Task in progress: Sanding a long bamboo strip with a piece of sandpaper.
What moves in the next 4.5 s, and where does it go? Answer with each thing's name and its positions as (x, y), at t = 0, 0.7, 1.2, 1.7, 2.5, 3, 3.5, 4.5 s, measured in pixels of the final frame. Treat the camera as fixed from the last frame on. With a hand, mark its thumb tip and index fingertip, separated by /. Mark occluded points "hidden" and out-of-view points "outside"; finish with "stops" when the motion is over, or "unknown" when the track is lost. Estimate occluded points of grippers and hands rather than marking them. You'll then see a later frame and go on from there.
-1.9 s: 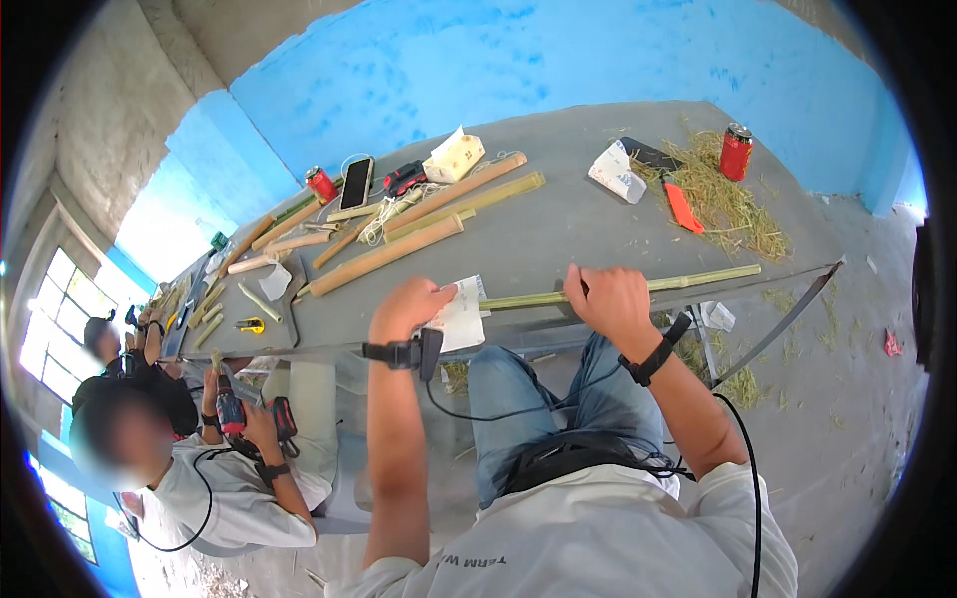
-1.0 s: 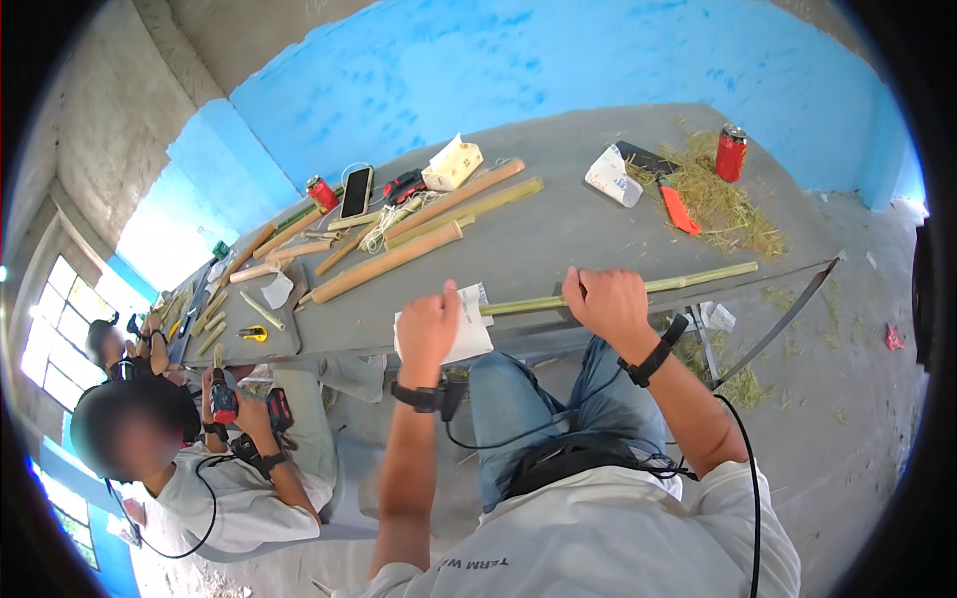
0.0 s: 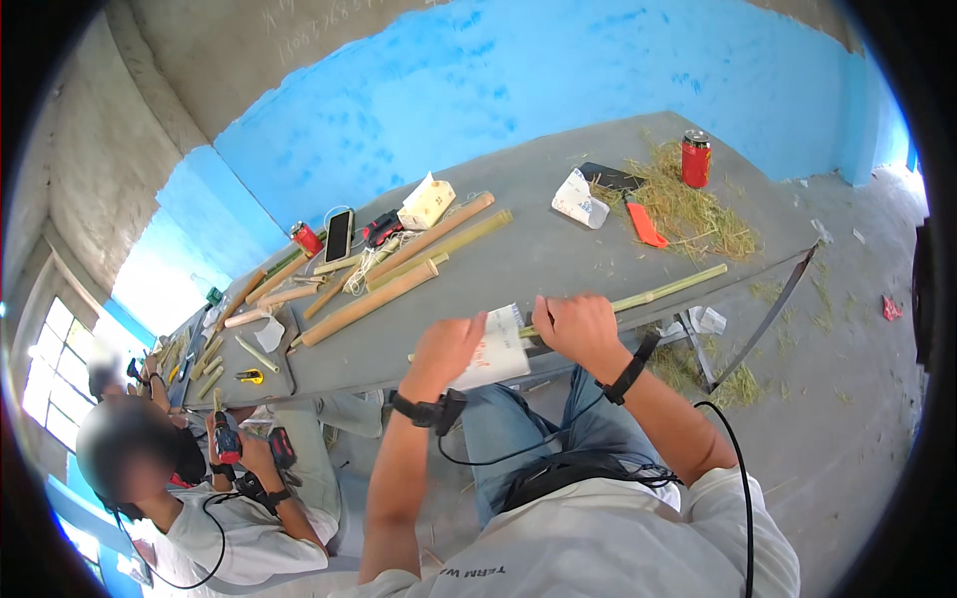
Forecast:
long thin green bamboo strip: (574, 317) (568, 316) (568, 314) (552, 317) (560, 317) (568, 317) (545, 322) (554, 318)
white-backed sandpaper sheet: (484, 350) (509, 342) (471, 345) (445, 352) (457, 351) (502, 336) (437, 352) (454, 347)
left hand: (486, 317)/(473, 340) (518, 306)/(509, 342) (484, 315)/(476, 341) (454, 323)/(450, 354) (477, 322)/(467, 346) (527, 308)/(514, 338) (446, 324)/(442, 355) (468, 326)/(458, 348)
right hand: (541, 302)/(561, 324) (547, 297)/(568, 313) stops

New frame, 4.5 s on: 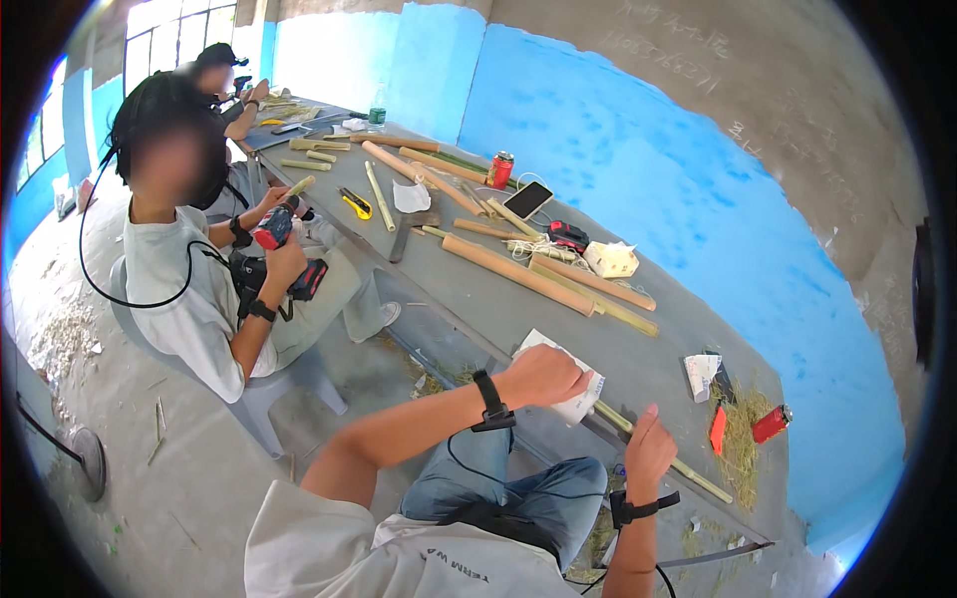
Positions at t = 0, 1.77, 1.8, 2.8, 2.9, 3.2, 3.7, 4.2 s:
white-backed sandpaper sheet: (558, 377) (592, 402) (593, 401) (589, 404) (589, 402) (536, 363) (586, 398) (568, 389)
left hand: (588, 376)/(556, 379) (623, 406)/(592, 411) (625, 408)/(594, 413) (625, 410)/(596, 417) (620, 408)/(591, 413) (564, 363)/(534, 367) (615, 405)/(585, 408) (601, 389)/(570, 393)

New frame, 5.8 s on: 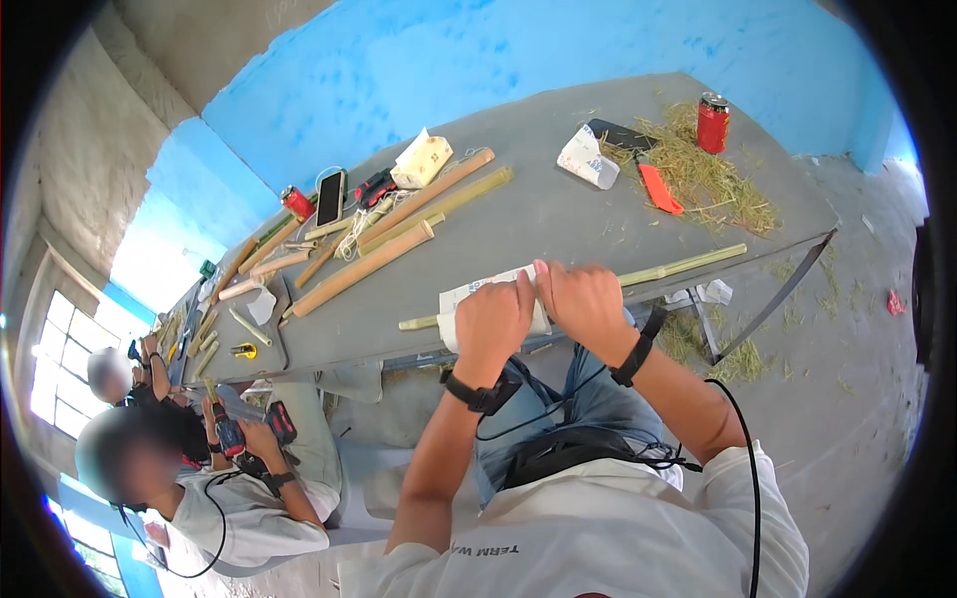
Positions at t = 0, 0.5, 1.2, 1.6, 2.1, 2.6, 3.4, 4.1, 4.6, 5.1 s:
long thin green bamboo strip: (577, 292) (567, 294) (581, 290) (576, 296) (562, 297) (565, 294) (562, 293) (554, 311) (555, 311) (540, 333)
white-backed sandpaper sheet: (492, 309) (427, 325) (492, 307) (413, 330) (415, 333) (441, 327) (453, 327) (483, 318) (459, 321) (409, 330)
left hand: (525, 281)/(511, 311) (441, 288)/(434, 321) (520, 283)/(506, 308) (409, 287)/(405, 318) (426, 288)/(424, 322) (483, 281)/(477, 317) (427, 291)/(413, 323) (471, 292)/(465, 332) (465, 307)/(451, 332) (382, 320)/(379, 340)
right hand: (538, 269)/(561, 289) (537, 272)/(561, 292) (535, 272)/(558, 291) (535, 272)/(560, 295) (541, 266)/(563, 288) (546, 264)/(566, 281) (545, 264)/(566, 283) (559, 273)/(574, 295) (571, 272)/(582, 296) (572, 276)/(589, 302)

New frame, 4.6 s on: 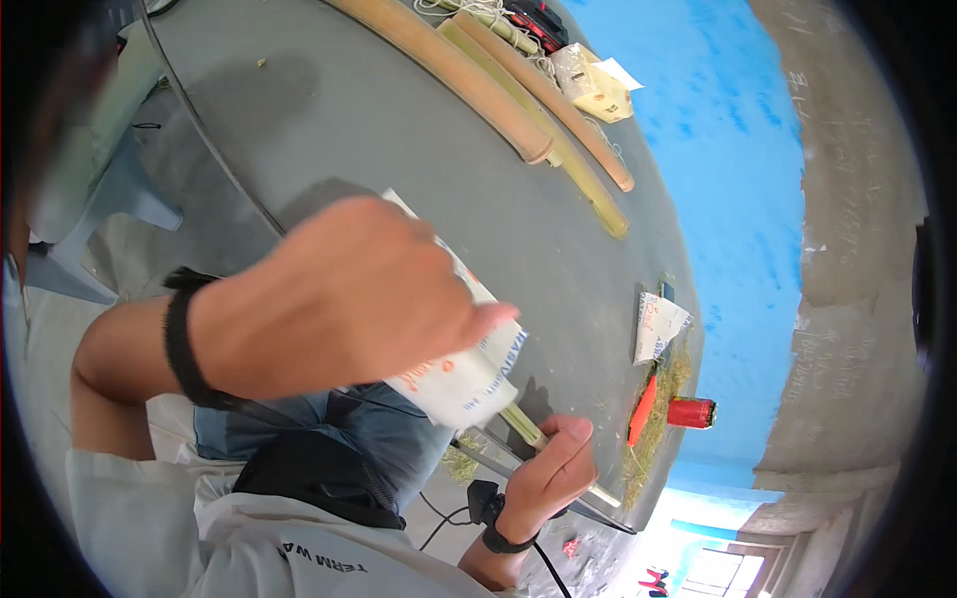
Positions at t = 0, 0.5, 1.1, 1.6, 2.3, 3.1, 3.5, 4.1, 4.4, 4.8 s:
long thin green bamboo strip: (501, 407) (457, 396) (493, 428) (493, 411) (517, 421) (504, 394) (509, 428) (500, 455) (492, 466) (455, 505)
white-backed sandpaper sheet: (446, 336) (360, 230) (454, 335) (373, 242) (476, 336) (361, 240) (389, 398) (245, 447) (225, 461) (213, 503)
left hand: (482, 343)/(409, 320) (351, 154)/(298, 168) (498, 414)/(472, 397) (393, 284)/(366, 272) (510, 406)/(477, 397) (411, 267)/(351, 265) (478, 437)/(427, 432) (407, 467)/(338, 479) (373, 477)/(316, 481) (306, 499)/(269, 504)
right hand: (573, 424)/(540, 434) (567, 424)/(535, 444) (562, 425)/(538, 441) (539, 412)/(529, 438) (548, 403)/(531, 431) (565, 438)/(552, 454) (596, 484)/(589, 480) (608, 523)/(601, 511) (622, 538)/(614, 518) (584, 544)/(578, 525)

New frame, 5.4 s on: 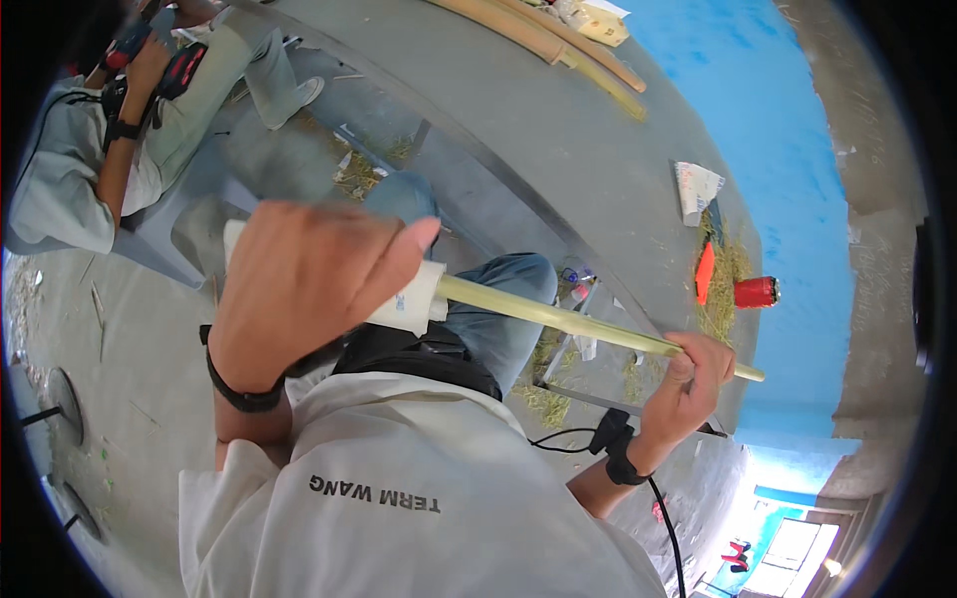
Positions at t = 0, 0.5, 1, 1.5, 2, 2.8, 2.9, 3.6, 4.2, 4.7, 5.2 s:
long thin green bamboo strip: (531, 311) (517, 300) (468, 318) (469, 324) (434, 304) (407, 286) (410, 289) (454, 329) (389, 287) stops
white-backed sandpaper sheet: (341, 275) (326, 267) (297, 263) (315, 271) (321, 274) (372, 280) (361, 278) (296, 259) (391, 297) (398, 302) (381, 283)
left hand: (426, 228)/(373, 259) (396, 202)/(337, 253) (389, 218)/(316, 259) (418, 224)/(345, 269) (400, 236)/(337, 267) (464, 270)/(398, 288) (456, 262)/(385, 281) (389, 207)/(314, 245) (482, 290)/(418, 307) (484, 295)/(420, 310) (469, 276)/(403, 291)
right hand: (685, 346)/(670, 337) (673, 328)/(661, 329) (706, 360)/(687, 383) (702, 352)/(674, 381) (680, 359)/(659, 377) (579, 365)/(579, 394) (584, 368)/(584, 397) (673, 380)/(656, 416) (591, 340)/(596, 376) (596, 345)/(606, 380) (596, 342)/(610, 381)

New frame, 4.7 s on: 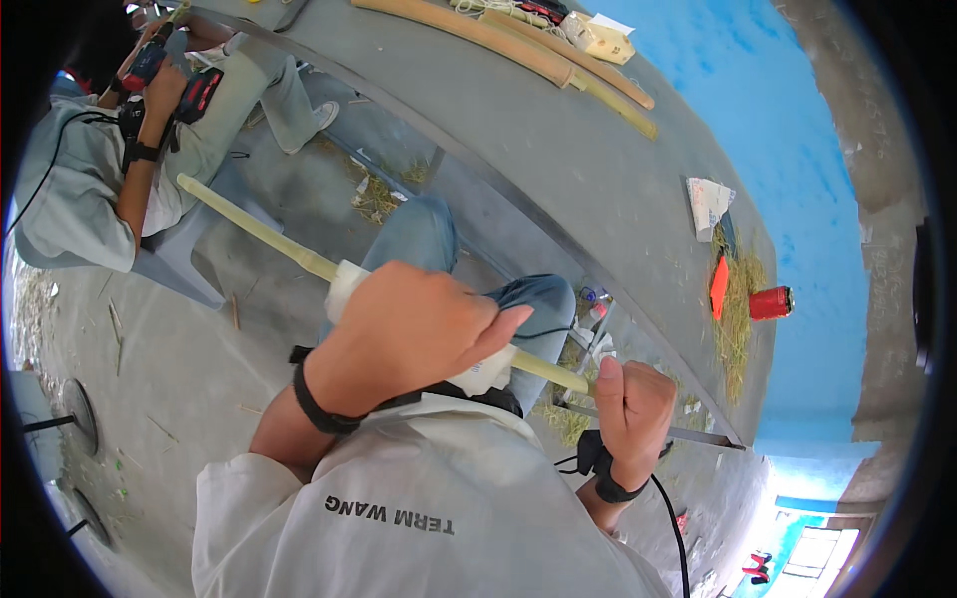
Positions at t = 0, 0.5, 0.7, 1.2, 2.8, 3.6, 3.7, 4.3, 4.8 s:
long thin green bamboo strip: (419, 315) (417, 311) (440, 314) (438, 314) (423, 303) (411, 294) (434, 305) (427, 299) (423, 305)
white-backed sandpaper sheet: (422, 327) (406, 309) (359, 279) (357, 269) (365, 276) (390, 284) (355, 261) (391, 282) (416, 305)
left hand: (505, 319)/(443, 335) (490, 302)/(427, 317) (443, 250)/(382, 283) (426, 243)/(371, 279) (450, 249)/(394, 286) (466, 269)/(415, 296) (429, 243)/(374, 274) (479, 273)/(423, 301) (484, 296)/(428, 316)
right hand: (613, 364)/(623, 398) (613, 361)/(628, 399) (662, 357)/(654, 397) (649, 362)/(644, 401) (633, 352)/(635, 391) (597, 350)/(606, 388) (626, 353)/(630, 392) (613, 350)/(617, 394) (598, 361)/(611, 397)

